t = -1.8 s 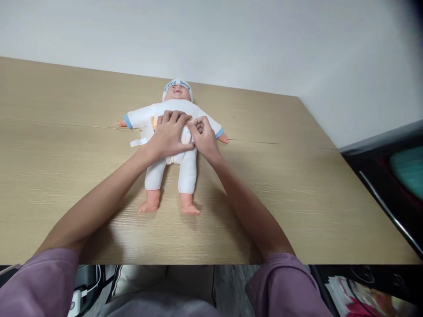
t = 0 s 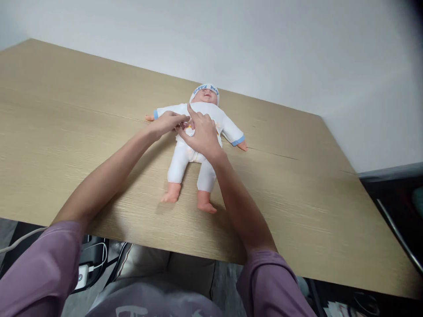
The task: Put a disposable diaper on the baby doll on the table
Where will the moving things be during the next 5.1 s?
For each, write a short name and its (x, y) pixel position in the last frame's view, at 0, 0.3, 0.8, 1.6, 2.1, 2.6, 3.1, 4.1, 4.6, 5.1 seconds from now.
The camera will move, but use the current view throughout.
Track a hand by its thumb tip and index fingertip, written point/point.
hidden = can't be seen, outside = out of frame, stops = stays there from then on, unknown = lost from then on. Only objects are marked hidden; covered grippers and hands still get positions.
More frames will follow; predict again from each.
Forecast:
baby doll in white outfit: (198, 137) (198, 137) (198, 137) (198, 137) (198, 137) (198, 137) (198, 137) (196, 131) (234, 235) outside
white disposable diaper: (196, 142) (196, 140) (194, 140) (197, 141) (198, 141) (197, 142) (197, 144) (193, 140) (251, 266) outside
left hand: (189, 119)/(182, 127) (190, 113)/(184, 117) unknown
right hand: (177, 127)/(182, 105) (187, 117)/(186, 104) (205, 114)/(199, 108) (198, 160)/(199, 163) (197, 160)/(201, 158) (201, 157)/(205, 159) (203, 155)/(204, 159) (220, 127)/(225, 124) (256, 195)/(251, 179) (200, 284)/(192, 263)

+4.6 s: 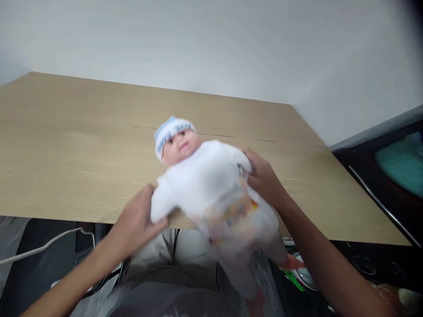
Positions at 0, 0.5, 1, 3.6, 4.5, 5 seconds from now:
baby doll in white outfit: (217, 201) (185, 302) (186, 303) outside outside outside
white disposable diaper: (237, 227) outside (202, 308) (209, 253) (207, 250) (206, 248)
left hand: (165, 213)/(159, 201) outside/(140, 306) outside/(194, 296) outside outside outside
right hand: (231, 166)/(226, 156) (201, 262)/(192, 245) (210, 283)/(207, 280) (214, 253)/(224, 243) unknown

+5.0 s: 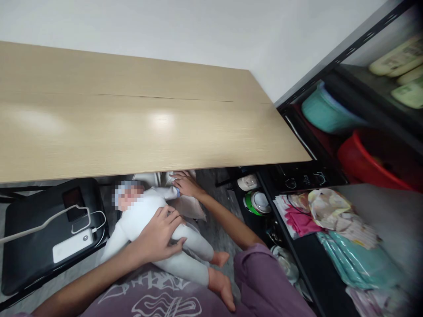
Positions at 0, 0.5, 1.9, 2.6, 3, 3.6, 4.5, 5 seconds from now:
baby doll in white outfit: (157, 230) (155, 228) (149, 219) (151, 152) (151, 125) (151, 97) (148, 89) (148, 89)
left hand: (183, 239)/(185, 227) (183, 239)/(184, 227) (121, 223)/(105, 194) (127, 144)/(117, 143) (130, 116)/(119, 112) (130, 91)/(116, 88) (113, 105)/(100, 93) (147, 188)/(149, 177)
right hand: (173, 182)/(170, 185) (164, 179)/(165, 177) (184, 188)/(176, 171) (180, 139)/(184, 136) (175, 115)/(181, 114) (174, 93)/(182, 91) (185, 120)/(193, 110) (192, 184)/(193, 180)

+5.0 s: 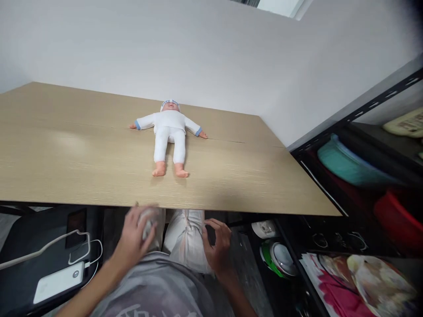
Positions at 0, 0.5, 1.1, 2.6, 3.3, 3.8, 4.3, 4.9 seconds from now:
baby doll in white outfit: (170, 129) (170, 129) (170, 129) (170, 129) (170, 127) (171, 118) (171, 120) (170, 129)
white disposable diaper: (188, 240) (189, 243) (167, 240) (163, 206) (166, 210) (167, 167) (168, 156) (168, 154)
right hand: (203, 226)/(204, 220) (200, 238)/(200, 238) (179, 249)/(181, 238) (155, 199)/(159, 181) (154, 192)/(157, 174) (158, 151)/(160, 140) (166, 142)/(168, 141) (185, 158)/(177, 151)

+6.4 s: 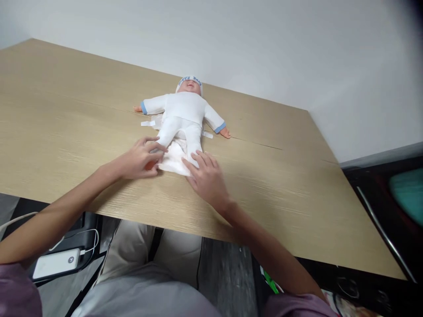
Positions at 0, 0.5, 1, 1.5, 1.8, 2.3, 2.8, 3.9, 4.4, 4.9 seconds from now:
white disposable diaper: (176, 151) (182, 124) (181, 124) (180, 124) (181, 126) (179, 126) (178, 124) (176, 127) (178, 127) (176, 123)
left hand: (157, 169)/(160, 166) (174, 97)/(172, 100) (178, 96)/(173, 103) (169, 105)/(171, 100) (197, 109)/(199, 105) (198, 134)/(203, 126) (199, 134)/(208, 99) (153, 117)/(144, 121) (173, 96)/(170, 103) unknown
right hand: (185, 175)/(182, 160) (200, 108)/(199, 120) (196, 105)/(197, 114) (205, 131)/(210, 132) (203, 134)/(212, 136) (211, 122)/(215, 130) (194, 117)/(196, 115) (165, 114)/(168, 101) (172, 104)/(171, 93) (186, 103)/(180, 95)

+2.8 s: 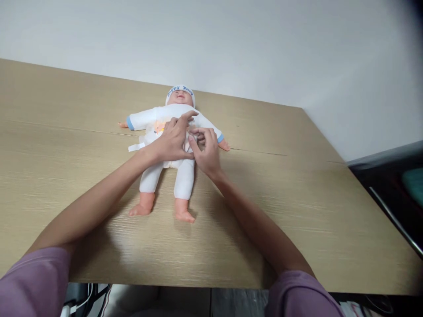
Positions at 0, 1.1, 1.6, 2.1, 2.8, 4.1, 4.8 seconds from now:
white disposable diaper: (171, 144) (170, 146) (172, 146) (169, 144) (173, 147) (173, 151) (173, 154)
left hand: (197, 155)/(204, 116) (142, 138)/(132, 145) (162, 114)/(159, 121) unknown
right hand: (190, 136)/(191, 132) (155, 135)/(156, 118) (162, 123)/(159, 110) (178, 121)/(170, 114) (177, 168)/(179, 166) (175, 165)/(182, 169) (180, 171)/(185, 169)

